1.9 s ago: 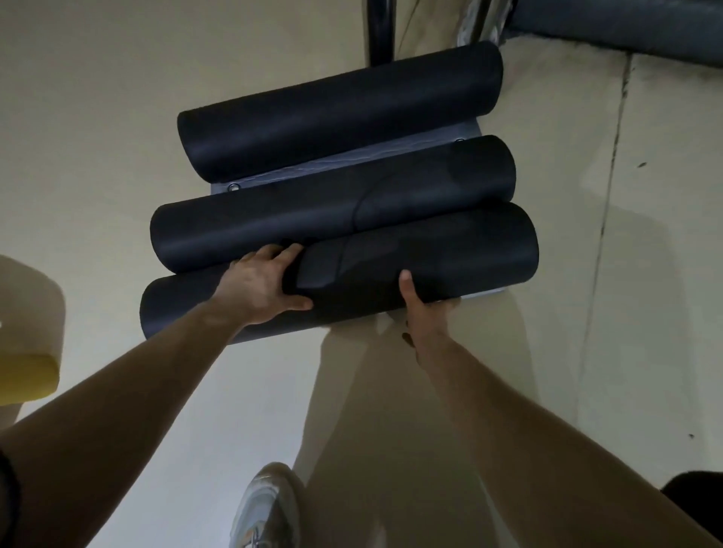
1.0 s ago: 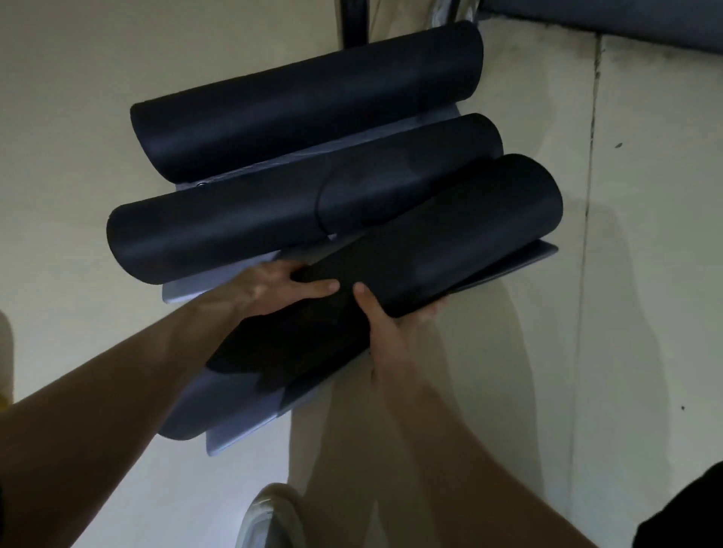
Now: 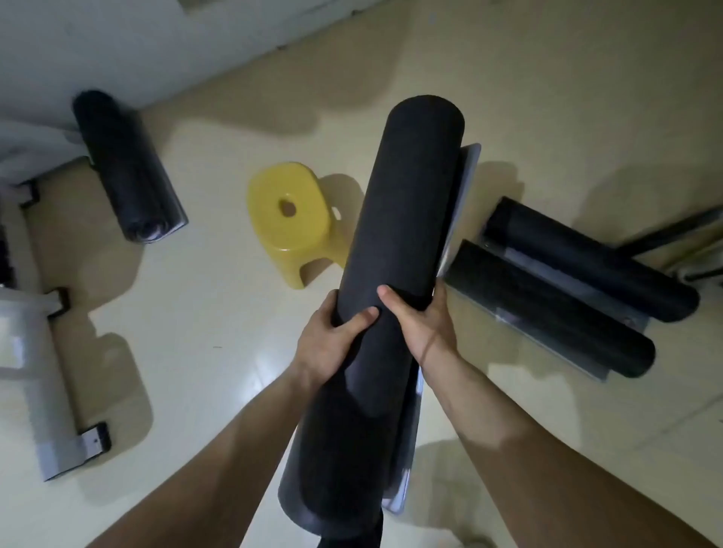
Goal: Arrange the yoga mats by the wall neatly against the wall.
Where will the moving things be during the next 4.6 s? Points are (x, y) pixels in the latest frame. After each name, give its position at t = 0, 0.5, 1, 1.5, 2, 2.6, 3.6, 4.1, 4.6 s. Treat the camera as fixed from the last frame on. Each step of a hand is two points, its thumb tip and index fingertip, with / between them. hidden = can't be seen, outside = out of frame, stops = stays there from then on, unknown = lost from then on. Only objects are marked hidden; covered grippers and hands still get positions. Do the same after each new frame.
rolled black yoga mat: (382, 305) (178, 175) (153, 139) (178, 163) (156, 156) stops
left hand: (377, 309)/(365, 295) (80, 117)/(90, 126) (100, 98)/(97, 105) (145, 147)/(131, 149) (134, 152)/(130, 152) (157, 120)/(149, 119) (506, 305)/(480, 280) (472, 246)/(451, 241) (506, 263)/(502, 246)
right hand: (377, 286)/(419, 271) (78, 99)/(145, 110) (88, 84)/(124, 92) (140, 137)/(162, 142) (139, 137)/(159, 131) (216, 86)/(229, 76) (608, 370)/(636, 373) (628, 336)/(649, 354) (584, 334)/(643, 341)

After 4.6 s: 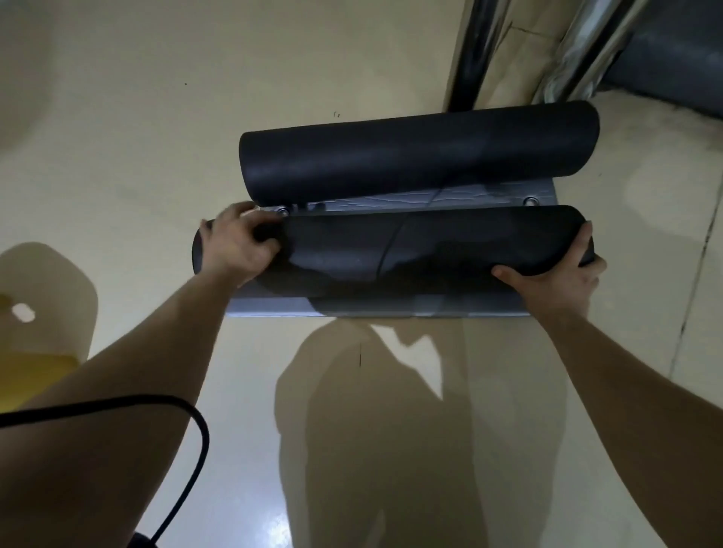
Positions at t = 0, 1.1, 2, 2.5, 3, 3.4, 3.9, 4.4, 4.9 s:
rolled black yoga mat: (393, 254) (385, 320) outside outside outside outside outside stops
left hand: (291, 233)/(278, 208) (364, 352)/(328, 317) unknown
right hand: (492, 271)/(583, 225) (356, 329)/(422, 313) unknown

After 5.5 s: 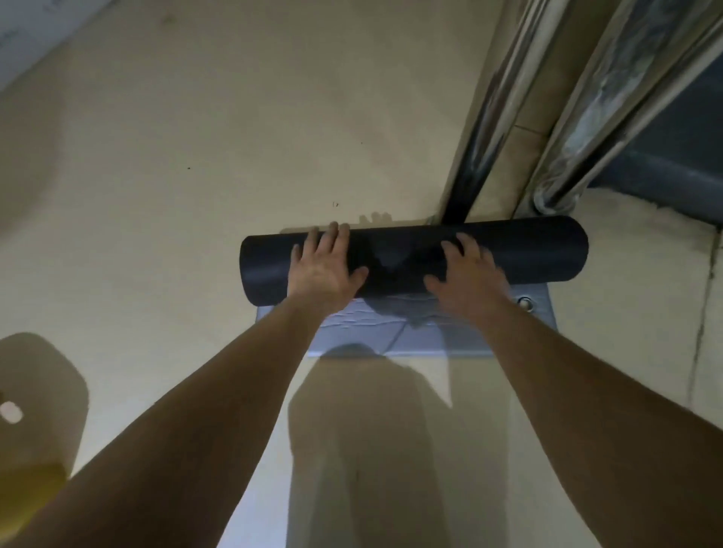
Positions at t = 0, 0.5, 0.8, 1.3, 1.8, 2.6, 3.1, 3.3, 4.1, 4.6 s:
rolled black yoga mat: (413, 260) (406, 307) (409, 313) (411, 316) (411, 314) (408, 311) (306, 457) (65, 529) outside outside
left hand: (361, 263)/(341, 223) (338, 302)/(336, 297) (313, 310)/(296, 324) (292, 307)/(236, 315) (362, 310)/(338, 279) (405, 318)/(385, 278) (261, 474)/(266, 458) outside outside outside
right hand: (427, 269)/(446, 234) (487, 297)/(503, 290) (552, 300)/(589, 307) (547, 302)/(595, 320) (499, 328)/(582, 294) (438, 316)/(446, 335) (254, 439)/(328, 393) outside/(63, 424) outside outside

